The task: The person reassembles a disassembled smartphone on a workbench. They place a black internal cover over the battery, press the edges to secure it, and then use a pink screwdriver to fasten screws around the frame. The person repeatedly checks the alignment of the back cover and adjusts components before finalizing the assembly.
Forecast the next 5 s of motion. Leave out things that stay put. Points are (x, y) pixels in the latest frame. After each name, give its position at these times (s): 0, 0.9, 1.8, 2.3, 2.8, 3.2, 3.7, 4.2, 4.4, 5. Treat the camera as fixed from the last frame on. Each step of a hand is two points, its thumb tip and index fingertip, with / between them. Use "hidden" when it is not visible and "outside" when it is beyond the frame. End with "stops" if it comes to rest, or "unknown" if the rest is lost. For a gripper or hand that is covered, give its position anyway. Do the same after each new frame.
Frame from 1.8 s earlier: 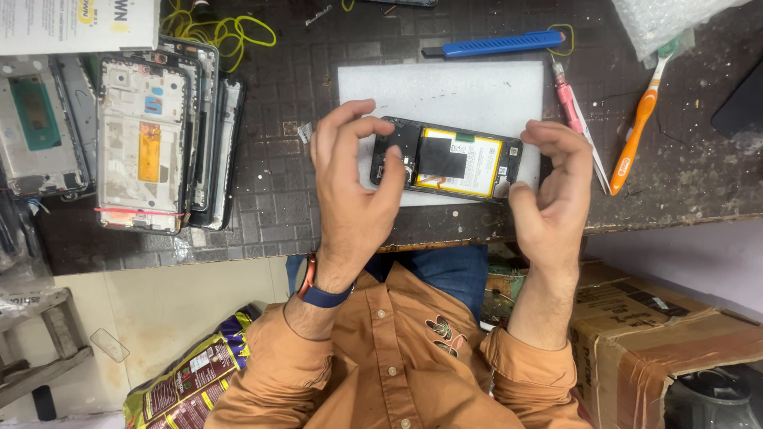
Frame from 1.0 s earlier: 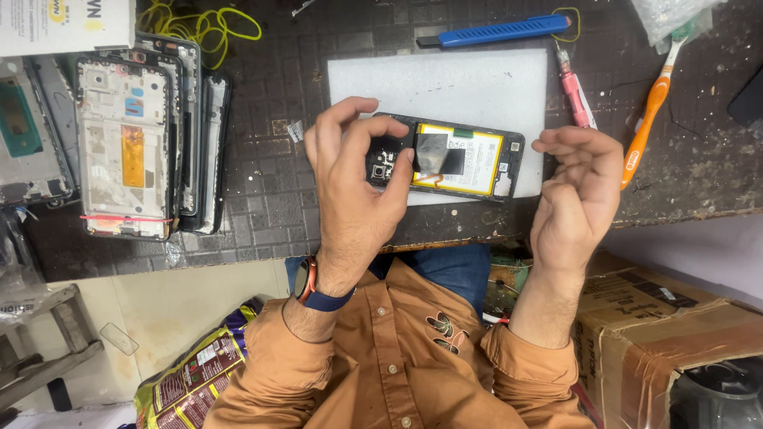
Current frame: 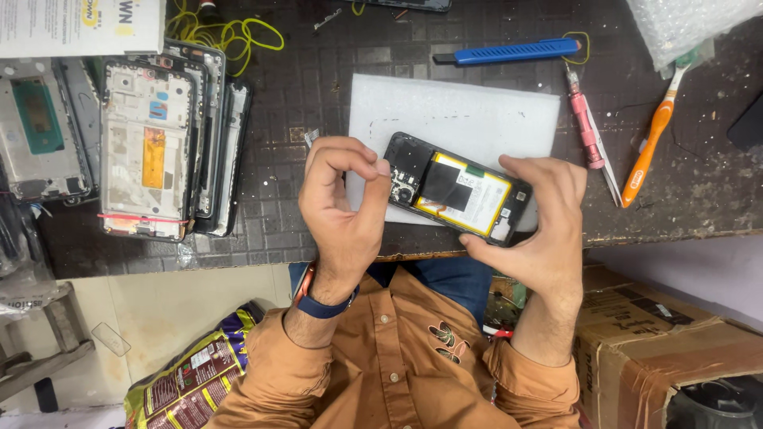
pink screwdriver: (584, 119) (582, 124) (719, 148) (696, 151) (681, 169) (600, 190) (598, 190) (602, 199) (605, 191) (615, 194)
left hand: (384, 168)/(372, 172) (395, 167)/(386, 169) (394, 164)/(386, 168) (394, 164)/(385, 170) (404, 179)/(405, 179) (469, 226)/(483, 208) stops
right hand: (468, 239)/(504, 166) (577, 154)/(597, 146) (757, 178)/(742, 159) (731, 160)/(722, 156) (723, 184)/(722, 169) (577, 183)/(654, 165) (571, 183)/(649, 167) (574, 192)/(664, 178) (579, 185)/(670, 170) (588, 186)/(694, 188)

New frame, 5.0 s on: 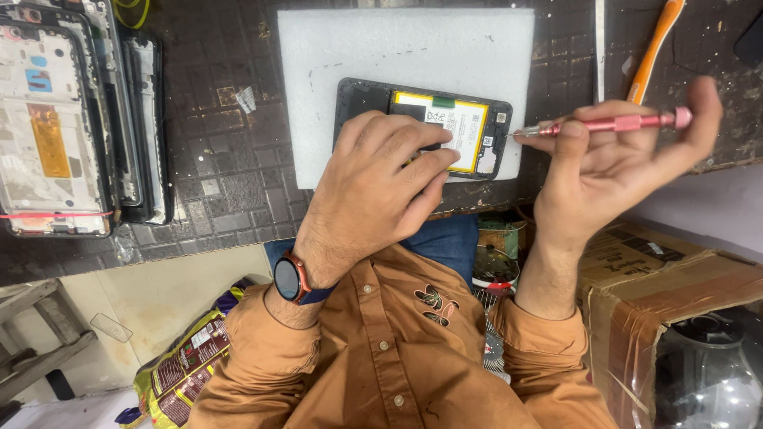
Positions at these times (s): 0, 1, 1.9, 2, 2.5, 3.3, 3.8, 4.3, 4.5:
opened black smartphone with yellow-edged battery: (423, 129) (423, 129) (421, 130) (418, 126) (421, 140) (434, 136) (440, 151) (437, 136) (439, 139)
pink screwdriver: (606, 125) (585, 151) (571, 124) (558, 120) (541, 141) (582, 126) (579, 154) (581, 139) (584, 143)
left hand: (441, 177)/(448, 154) (439, 179)/(445, 156) (437, 180)/(447, 154) (433, 178)/(442, 152) (439, 192)/(447, 166) (450, 187)/(460, 158) (459, 202)/(470, 177) (459, 190)/(469, 161) (458, 191)/(468, 162)
right hand: (574, 119)/(700, 107) (548, 145)/(683, 163) (536, 130)/(627, 101) (550, 120)/(609, 86) (535, 146)/(555, 137) (566, 129)/(624, 120) (567, 163)/(606, 146) (557, 147)/(610, 138) (556, 150)/(629, 153)

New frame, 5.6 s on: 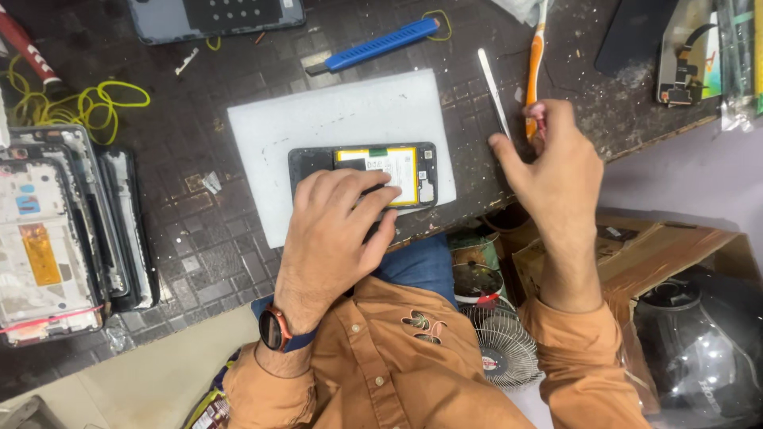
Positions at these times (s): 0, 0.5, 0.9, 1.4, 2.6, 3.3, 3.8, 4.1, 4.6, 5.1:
opened black smartphone with yellow-edged battery: (364, 179) (364, 180) (367, 176) (370, 178) (337, 214) (341, 234) (340, 228) (345, 223) (345, 205) (346, 205)
white foam sheet: (340, 143) (340, 143) (340, 143) (340, 143) (339, 179) (336, 201) (340, 194) (342, 188) (324, 164) (322, 168)
pink screwdriver: (536, 119) (580, 92) (575, 96) (573, 99) (579, 96) (582, 99) (605, 110) (574, 112) stops
metal tweezers: (495, 98) (541, 61) (540, 59) (541, 55) (536, 51) (538, 52) (604, 43) (519, 69) stops
orange and white toothbrush: (535, 60) (562, 39) (559, 32) (564, 31) (561, 18) (561, 18) (562, 30) (554, 47) stops
left hand: (391, 215)/(393, 192) (393, 221)/(394, 195) (400, 229)/(399, 187) (436, 179)/(391, 86) (324, 164)/(279, 169) (316, 176)/(281, 181) (325, 180)/(292, 179) (335, 179)/(299, 178) (321, 161)/(306, 134) (223, 184)/(268, 164)
right hand: (503, 136)/(538, 118) (558, 92)/(579, 95) (558, 95)/(572, 86) (562, 95)/(565, 88) (564, 90)/(565, 96) (565, 91)/(568, 97) (599, 100)/(600, 99) (552, 97)/(558, 100) (553, 105)/(553, 109) (554, 104)/(558, 107)

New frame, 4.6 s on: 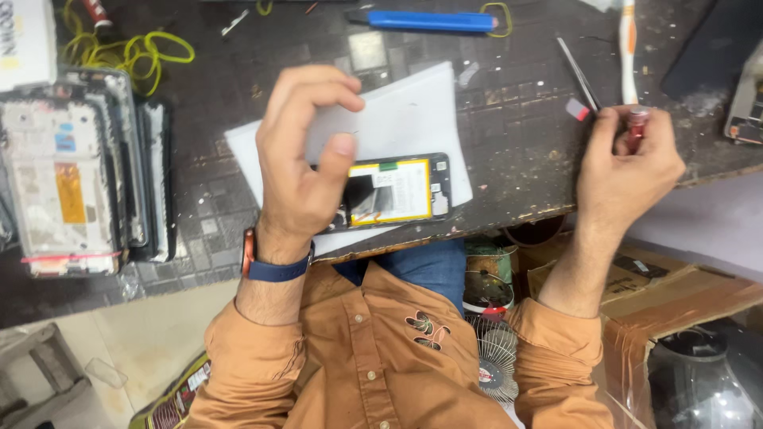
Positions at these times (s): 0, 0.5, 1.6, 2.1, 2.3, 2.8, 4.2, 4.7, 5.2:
pink screwdriver: (635, 129) (642, 130) (653, 125) (682, 137) (692, 142) (703, 149) hidden hidden (657, 140)
metal tweezers: (579, 77) (572, 83) (585, 93) stops
left hand: (361, 141)/(349, 110) (256, 148)/(304, 136) (283, 156)/(320, 150) (295, 134)/(333, 141) (291, 134)/(329, 141) (283, 123)/(323, 138) (226, 130)/(307, 141) (223, 133)/(303, 144) (217, 142)/(304, 149)
right hand: (615, 121)/(614, 124) (617, 120)/(621, 123) (630, 120)/(632, 124) (665, 123)/(673, 118) (687, 131)/(689, 126) (670, 126)/(693, 117) (735, 145)/(709, 145) (739, 151)/(694, 172) (618, 128)/(637, 116)

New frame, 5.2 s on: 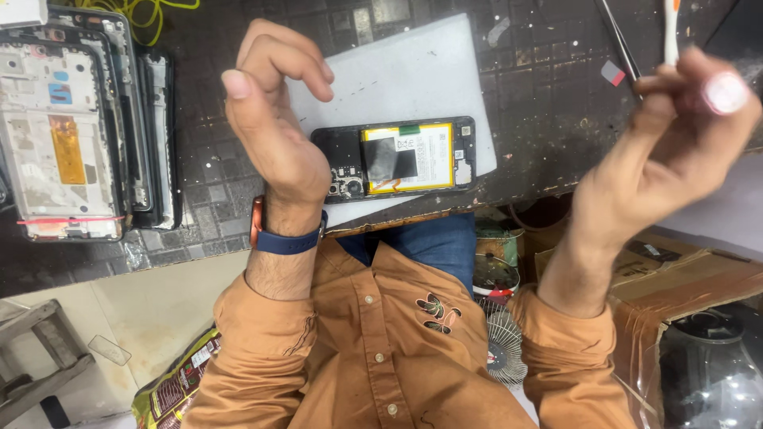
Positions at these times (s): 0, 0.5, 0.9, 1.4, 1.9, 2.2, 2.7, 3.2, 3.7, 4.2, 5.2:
pink screwdriver: (712, 97) (547, 145) (536, 151) (529, 148) (528, 137) (522, 137) (529, 130) (537, 127) (541, 130) (543, 135) (557, 112)
left hand: (230, 83)/(321, 103) (234, 86)/(326, 106) (268, 79)/(340, 97) (270, 74)/(341, 101) (273, 73)/(342, 99) (274, 72)/(344, 102) (276, 71)/(346, 99) (272, 70)/(344, 98) (271, 67)/(343, 96) (270, 68)/(342, 96) (403, 113)/(383, 102)
right hand: (666, 84)/(690, 70) (515, 137)/(624, 123) (509, 143)/(590, 134) (502, 144)/(561, 123) (506, 134)/(556, 104) (494, 136)/(546, 97) (501, 129)/(572, 101) (505, 138)/(593, 117) (506, 140)/(596, 117) (517, 139)/(595, 116) (527, 135)/(640, 85)

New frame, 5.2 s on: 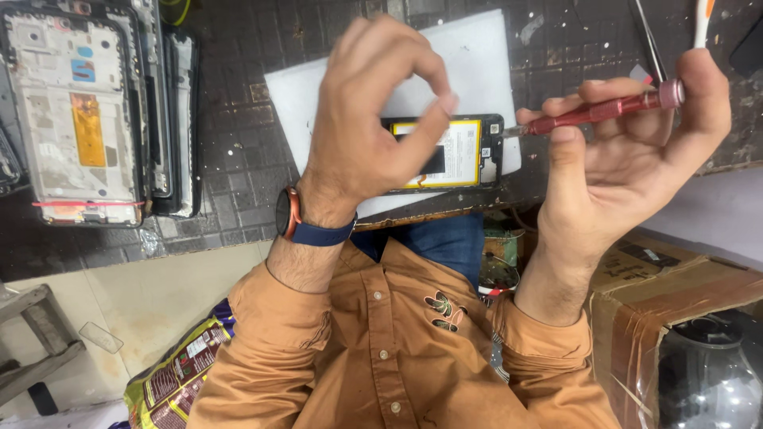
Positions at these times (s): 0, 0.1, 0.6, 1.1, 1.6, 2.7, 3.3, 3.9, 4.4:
pink screwdriver: (594, 112) (591, 107) (523, 146) (511, 139) (604, 131) (559, 137) (553, 144) (591, 95) (567, 78)
left hand: (445, 104)/(426, 92) (461, 126)/(441, 103) (452, 117)/(444, 102) (444, 113)/(438, 101) (447, 112)/(440, 103) (453, 114)/(443, 108) (452, 116)/(440, 109) stops
right hand: (560, 134)/(682, 88) (560, 134)/(676, 89) (500, 145)/(516, 138) (497, 141)/(512, 137) (571, 138)/(567, 128) (579, 126)/(601, 110) (562, 132)/(595, 128) (616, 91)/(631, 96) (570, 101)/(587, 92)

